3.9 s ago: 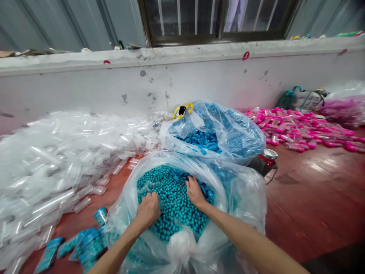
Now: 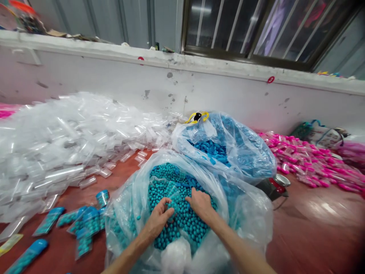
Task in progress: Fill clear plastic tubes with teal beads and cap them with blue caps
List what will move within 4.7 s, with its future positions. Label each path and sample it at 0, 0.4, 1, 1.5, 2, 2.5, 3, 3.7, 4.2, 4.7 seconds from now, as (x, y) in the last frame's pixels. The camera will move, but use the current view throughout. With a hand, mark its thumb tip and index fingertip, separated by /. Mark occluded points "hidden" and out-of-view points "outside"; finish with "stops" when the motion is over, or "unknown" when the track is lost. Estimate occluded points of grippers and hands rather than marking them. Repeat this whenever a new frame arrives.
clear tube of teal beads: (173, 204) (172, 205) (172, 208) (174, 208) (174, 213) (176, 216) (179, 221) (179, 223) (176, 217) (178, 223)
blue cap: hidden hidden (178, 203) (183, 206) (178, 203) (181, 205) (182, 209) (182, 214) (179, 207) (177, 211)
left hand: (176, 208)/(173, 205) (178, 210)/(175, 207) (177, 212)/(176, 208) (176, 209)/(175, 205) (181, 209)/(180, 203) (183, 211)/(182, 198) (187, 210)/(185, 204) (183, 217)/(185, 209) (181, 211)/(180, 201) (183, 214)/(185, 210)
right hand: (192, 195)/(194, 193) (198, 204)/(195, 203) (187, 208)/(180, 199) (188, 208)/(183, 201) (187, 208)/(179, 203) (186, 208)/(180, 207) (189, 213)/(182, 211) (190, 223)/(180, 222) (181, 218)/(179, 197) (171, 237)/(178, 201)

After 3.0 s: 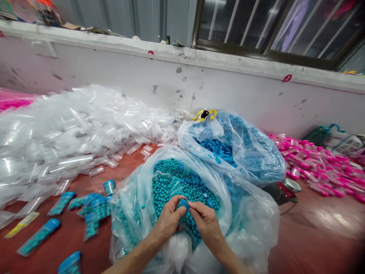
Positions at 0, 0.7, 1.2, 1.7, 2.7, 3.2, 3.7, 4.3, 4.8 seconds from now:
clear tube of teal beads: (180, 215) (181, 216) (178, 211) (179, 216) (58, 222) stops
blue cap: (184, 204) (184, 208) (182, 202) (179, 205) (64, 210) stops
clear tube of teal beads: hidden hidden hidden hidden hidden (179, 191) (178, 192) (174, 199) (174, 200)
left hand: (188, 205)/(186, 199) (185, 212)/(186, 204) (182, 205)/(182, 196) (185, 208)/(187, 205) (148, 193)/(153, 187) (178, 194)/(178, 189) (179, 196)/(179, 193) (177, 197)/(178, 196) (177, 198)/(178, 196)
right hand: (190, 208)/(184, 206) (191, 218)/(182, 216) (183, 213)/(182, 192) (171, 230)/(181, 196) (150, 212)/(149, 214) (194, 186)/(190, 187) (188, 188)/(181, 188) (199, 201)/(197, 192) (196, 192)/(195, 194)

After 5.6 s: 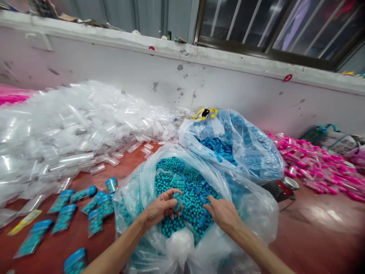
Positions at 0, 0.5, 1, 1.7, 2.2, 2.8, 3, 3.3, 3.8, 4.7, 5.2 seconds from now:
clear tube of teal beads: (177, 202) (176, 199) (178, 205) (180, 208) (180, 213) (178, 207) (183, 211) (182, 214) (157, 217) (102, 221) (102, 221)
blue cap: (204, 200) (194, 196) (183, 197) (185, 199) (182, 205) (179, 197) (182, 198) (181, 201) (154, 206) (91, 218) (91, 218)
left hand: (179, 200)/(180, 194) (180, 200)/(181, 193) (182, 201)/(182, 194) (185, 203)/(185, 193) (184, 207)/(185, 199) (184, 204)/(184, 190) (186, 204)/(186, 193) (187, 204)/(187, 202) (129, 193)/(128, 185) (182, 190)/(180, 187) (184, 188)/(184, 186)
right hand: (203, 205)/(204, 205) (196, 202)/(193, 197) (185, 194)/(184, 196) (187, 196)/(192, 203) (184, 200)/(190, 206) (180, 221)/(180, 191) (177, 222)/(181, 192) (173, 226)/(181, 196) (191, 183)/(186, 180) (190, 195)/(186, 196) (189, 183)/(184, 179)

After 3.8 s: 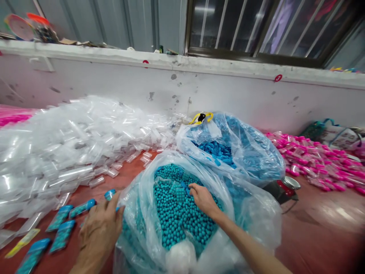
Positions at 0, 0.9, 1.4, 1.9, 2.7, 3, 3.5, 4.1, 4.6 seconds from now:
clear tube of teal beads: (157, 229) (102, 237) stops
blue cap: (153, 218) (90, 234) stops
clear tube of teal beads: hidden (180, 195) (179, 196) (181, 203) (179, 208) (178, 212) (179, 218) (183, 212) (183, 217)
blue cap: hidden hidden (186, 190) (185, 194) (184, 198) (182, 202) (184, 209) (185, 201) (183, 204)
left hand: (127, 205)/(128, 196) (183, 198)/(181, 195) (184, 196)/(185, 194) (188, 200)/(184, 188) (185, 203)/(183, 191) (185, 204)/(184, 196) (186, 209)/(185, 202) (188, 207)/(187, 195) (187, 206)/(186, 200)
right hand: (191, 190)/(186, 187) (191, 203)/(187, 204) (189, 191)/(184, 186) (191, 194)/(185, 194) (188, 199)/(186, 206) (188, 204)/(186, 213) (191, 200)/(189, 194) (179, 224)/(183, 195) (176, 226)/(181, 198)

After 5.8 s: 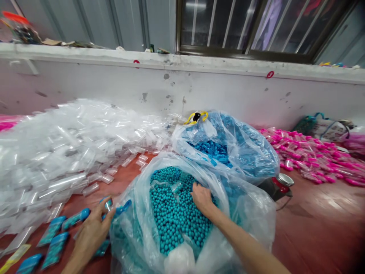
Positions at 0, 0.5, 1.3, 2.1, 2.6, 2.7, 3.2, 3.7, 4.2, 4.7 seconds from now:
clear tube of teal beads: (111, 215) (103, 224) stops
blue cap: (119, 211) (111, 214) stops
clear tube of teal beads: hidden hidden (178, 190) (178, 199) (178, 202) (178, 203) (175, 205) (175, 205) (176, 209) (179, 215)
blue cap: hidden hidden (188, 184) (185, 195) (186, 186) (188, 191) (185, 201) (179, 194) (179, 199) (182, 204)
left hand: (113, 207)/(110, 198) (178, 186)/(176, 185) (180, 191)/(181, 190) (182, 198)/(181, 198) (181, 198)/(182, 200) (180, 200)/(180, 202) (176, 208)/(173, 208) (178, 202)/(179, 202) (178, 203)/(177, 194) (183, 212)/(182, 199)
right hand: (194, 191)/(194, 188) (195, 195)/(192, 195) (190, 188)/(186, 182) (185, 196)/(182, 196) (188, 191)/(185, 186) (192, 195)/(188, 190) (186, 203)/(184, 200) (184, 198)/(178, 192) (185, 201)/(180, 204) (187, 209)/(182, 210)

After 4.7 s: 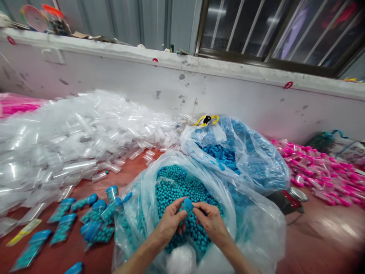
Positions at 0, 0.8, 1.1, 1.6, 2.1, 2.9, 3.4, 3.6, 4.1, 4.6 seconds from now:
clear tube of teal beads: (183, 214) (183, 220) (183, 224) (182, 219) (183, 223) (84, 218) (67, 228) stops
blue cap: (188, 204) (187, 209) (186, 214) (184, 209) (183, 208) (88, 211) (79, 211) stops
blue cap: (127, 197) (127, 197) (127, 197) (127, 197) (127, 197) (127, 197) (127, 197) (120, 205) (111, 204) (95, 207)
left hand: (189, 211)/(187, 199) (190, 214)/(187, 200) (189, 213)/(188, 206) (185, 211)/(183, 201) (188, 214)/(189, 208) (84, 215)/(85, 206) (111, 214)/(115, 203) (113, 213)/(117, 202) (104, 210)/(110, 202) (90, 208)/(95, 202)
right hand: (193, 209)/(188, 210) (194, 215)/(189, 221) (194, 218)/(189, 224) (187, 212)/(185, 196) (176, 235)/(181, 202) (154, 218)/(150, 211) (131, 198)/(128, 200) (130, 198)/(129, 201) (109, 192)/(107, 192) (107, 174)/(103, 176)

